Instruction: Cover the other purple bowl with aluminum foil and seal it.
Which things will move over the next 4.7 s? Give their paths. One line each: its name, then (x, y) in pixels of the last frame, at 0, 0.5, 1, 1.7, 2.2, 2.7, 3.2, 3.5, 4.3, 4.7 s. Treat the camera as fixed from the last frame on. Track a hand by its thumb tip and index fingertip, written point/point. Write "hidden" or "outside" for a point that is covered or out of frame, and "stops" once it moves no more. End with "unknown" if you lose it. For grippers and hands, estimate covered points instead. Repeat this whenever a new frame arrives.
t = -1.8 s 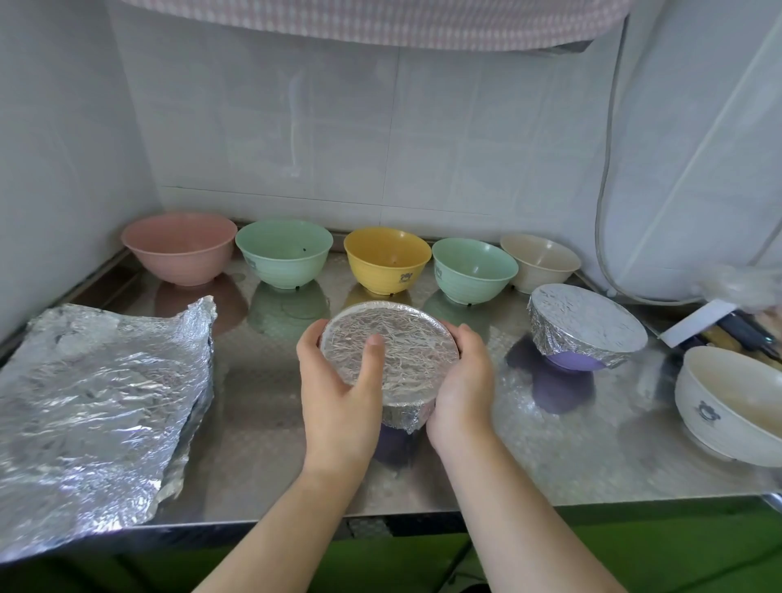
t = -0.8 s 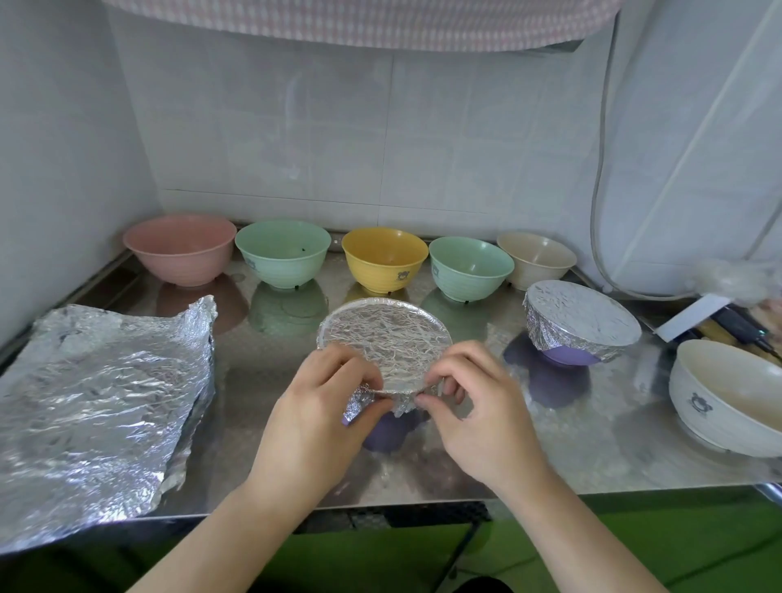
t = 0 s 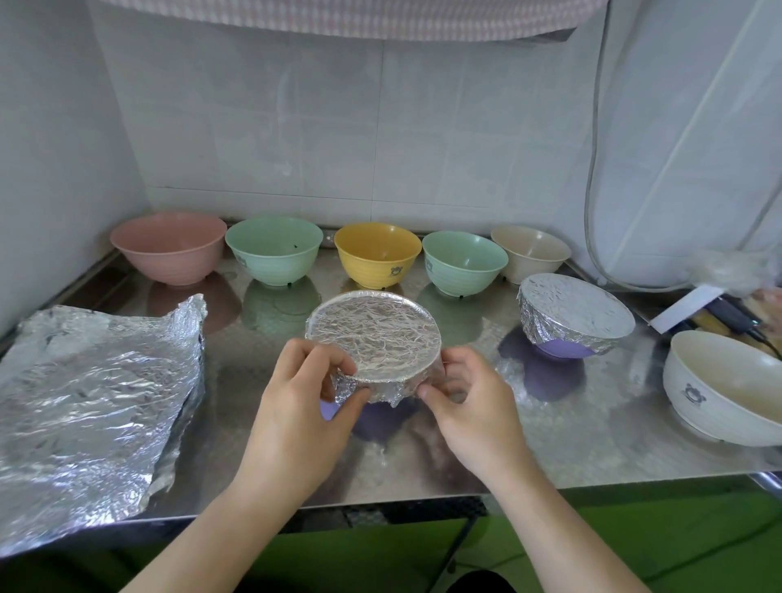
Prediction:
left hand: (362, 397)/(352, 376) (386, 403)/(387, 371) (386, 389)/(391, 377) (388, 386)/(389, 380) (385, 382)/(385, 377) (379, 390)/(367, 359) (363, 400)/(323, 372) (327, 376)/(308, 354) (340, 374)/(331, 363) (330, 369)/(329, 367)
right hand: (421, 385)/(432, 363) (403, 389)/(427, 380) (418, 385)/(431, 395) (408, 422)/(410, 415) (437, 414)/(415, 415) (437, 373)/(444, 368) (414, 370)/(421, 368) (451, 345)/(449, 335) (437, 319)/(429, 306) (436, 318)/(431, 305)

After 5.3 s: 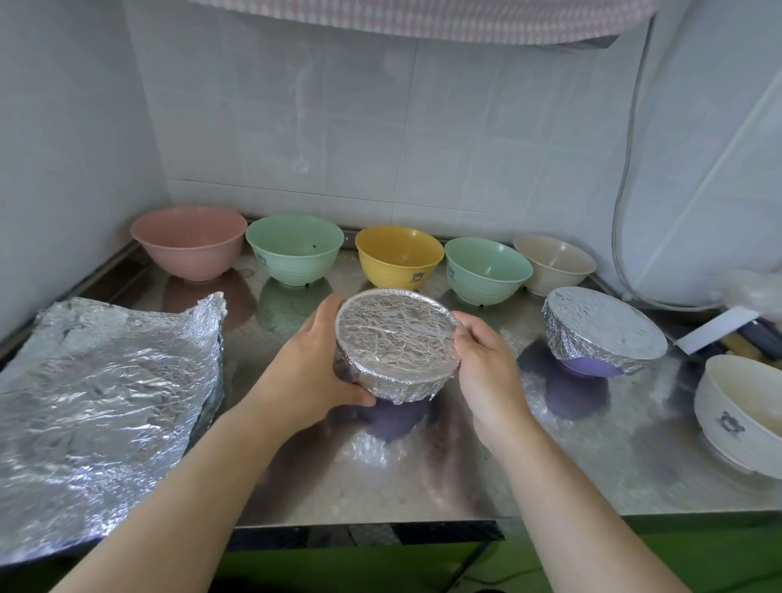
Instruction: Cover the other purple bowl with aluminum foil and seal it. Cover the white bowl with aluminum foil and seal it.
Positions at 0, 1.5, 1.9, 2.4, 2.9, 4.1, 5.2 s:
foil-covered purple bowl: (397, 345) (411, 360) (414, 362) (414, 363) (415, 364) (509, 340) (515, 337)
left hand: (372, 405)/(354, 299) (398, 433)/(362, 330) (395, 450)/(363, 326) (359, 301)/(371, 302) (379, 312)/(398, 315) (477, 332)/(469, 333) (563, 259)/(568, 248)
right hand: (461, 327)/(447, 313) (483, 323)/(440, 324) (492, 323)/(447, 326) (482, 329)/(455, 325) (477, 327)/(449, 327) (562, 346)/(546, 334) (592, 266)/(585, 273)

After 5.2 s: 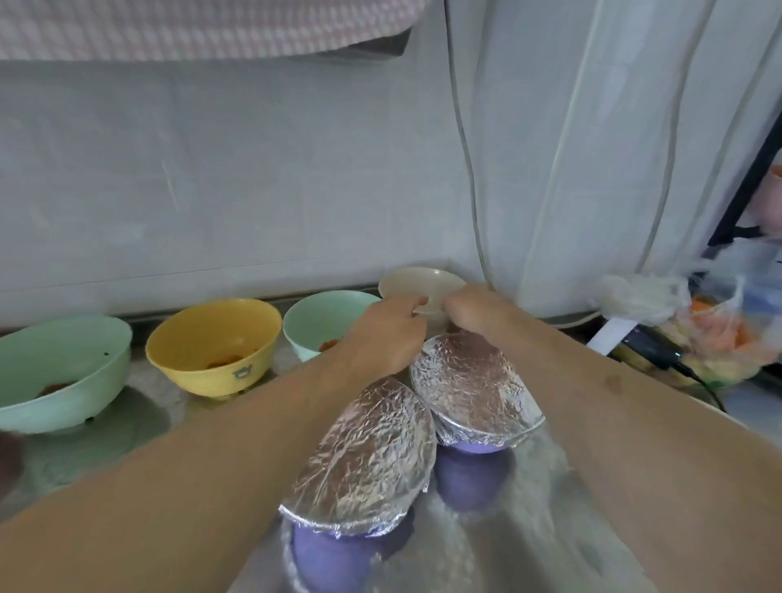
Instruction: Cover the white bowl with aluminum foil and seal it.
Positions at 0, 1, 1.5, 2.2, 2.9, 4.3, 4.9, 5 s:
small white bowl: (424, 293) outside outside outside outside hidden hidden hidden
left hand: (415, 312)/(423, 291) outside outside outside outside outside outside/(17, 512) outside/(8, 515)
right hand: (460, 303)/(458, 309) outside outside outside outside outside (34, 587)/(69, 503) outside/(94, 500)

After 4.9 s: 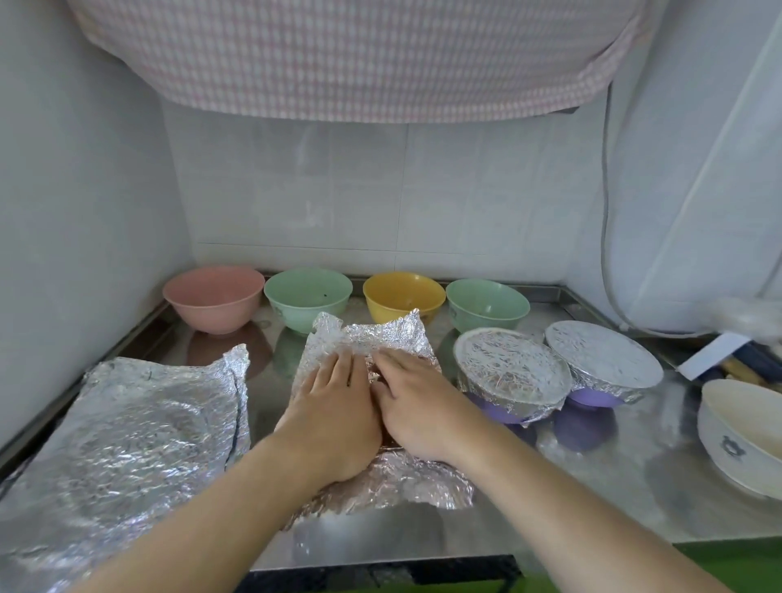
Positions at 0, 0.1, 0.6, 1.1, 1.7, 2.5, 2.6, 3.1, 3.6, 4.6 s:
aluminum foil sheet: (376, 410) (375, 430) (376, 432) (375, 441) (375, 439) (366, 415) (366, 417) (366, 419) (377, 430) (369, 412)
left hand: (365, 397)/(356, 347) (369, 395)/(354, 346) (366, 386)/(351, 346) (351, 381)/(342, 389) (356, 353)/(361, 359) (390, 426)/(335, 355) (397, 454)/(329, 353) (399, 480)/(329, 350) (370, 375)/(358, 355) (359, 379)/(338, 351)
right hand: (376, 378)/(372, 352) (376, 376)/(378, 356) (377, 377)/(381, 339) (384, 369)/(382, 363) (391, 361)/(391, 363) (398, 383)/(404, 353) (402, 382)/(407, 349) (402, 386)/(412, 348) (400, 397)/(414, 354) (386, 380)/(409, 349)

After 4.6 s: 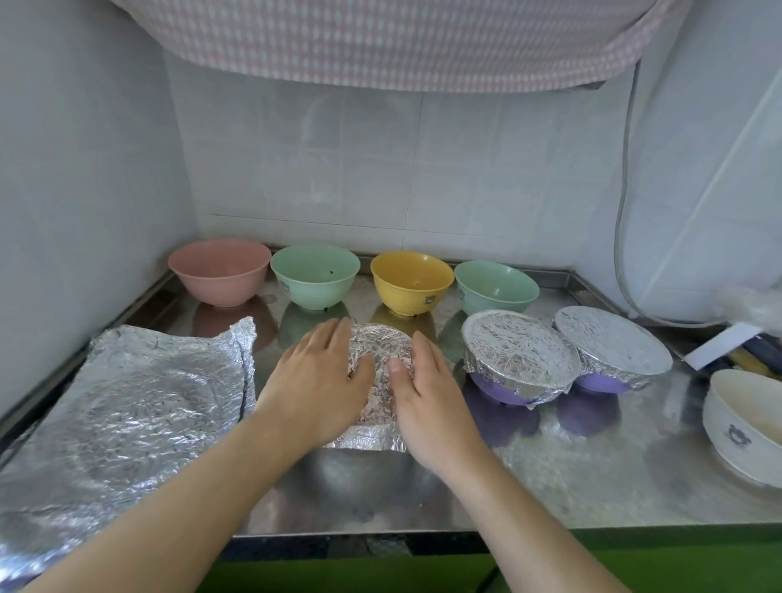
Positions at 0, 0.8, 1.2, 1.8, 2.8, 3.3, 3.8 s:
aluminum foil sheet: (376, 389) (369, 381) (370, 395) (366, 389) (365, 393) (360, 370) (358, 367)
left hand: (368, 355)/(347, 327) (351, 352)/(339, 335) (348, 342)/(338, 347) (343, 319)/(345, 338) (346, 321)/(356, 315) (353, 434)/(353, 422) (348, 436)/(345, 429)
right hand: (395, 357)/(418, 328) (369, 404)/(384, 348) (395, 335)/(393, 354) (401, 329)/(380, 327) (393, 315)/(382, 309) (371, 433)/(373, 423) (364, 429)/(377, 428)

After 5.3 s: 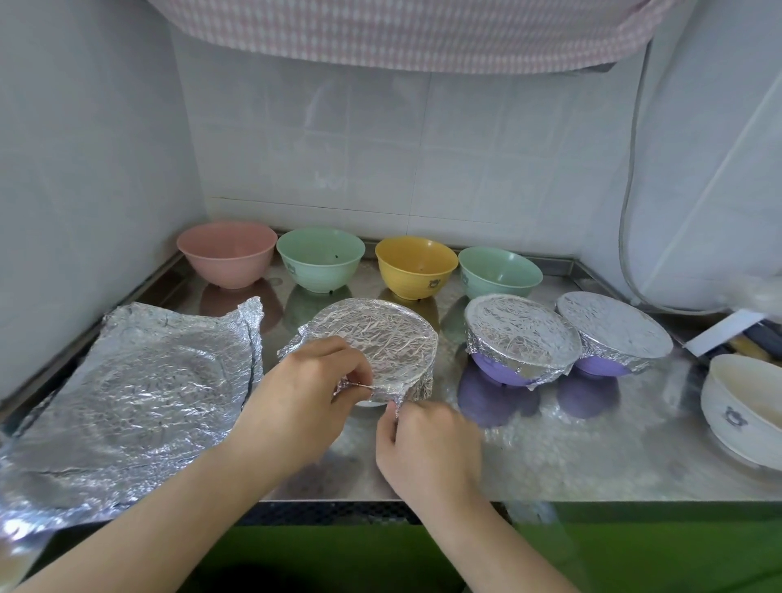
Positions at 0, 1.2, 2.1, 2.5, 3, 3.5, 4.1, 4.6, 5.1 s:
small white bowl: (370, 401) hidden hidden hidden hidden hidden hidden hidden (414, 381)
aluminum foil sheet: (379, 346) (372, 341) (386, 350) (386, 350) (384, 347) (389, 343) (389, 342) (387, 339) (394, 324)
left hand: (362, 392)/(366, 389) (354, 397)/(358, 390) (342, 380)/(347, 377) (351, 397)/(330, 381) (394, 419)/(361, 431) (375, 384)/(352, 381) (361, 389)/(335, 368) (416, 403)/(328, 313) (406, 380)/(406, 369)
right hand: (394, 428)/(410, 453) (375, 398)/(393, 388) (429, 374)/(428, 373) (423, 394)/(442, 383) (440, 369)/(437, 379) (399, 381)/(417, 384) (402, 383)/(419, 386) (415, 381)/(420, 378) (432, 360)/(422, 360)

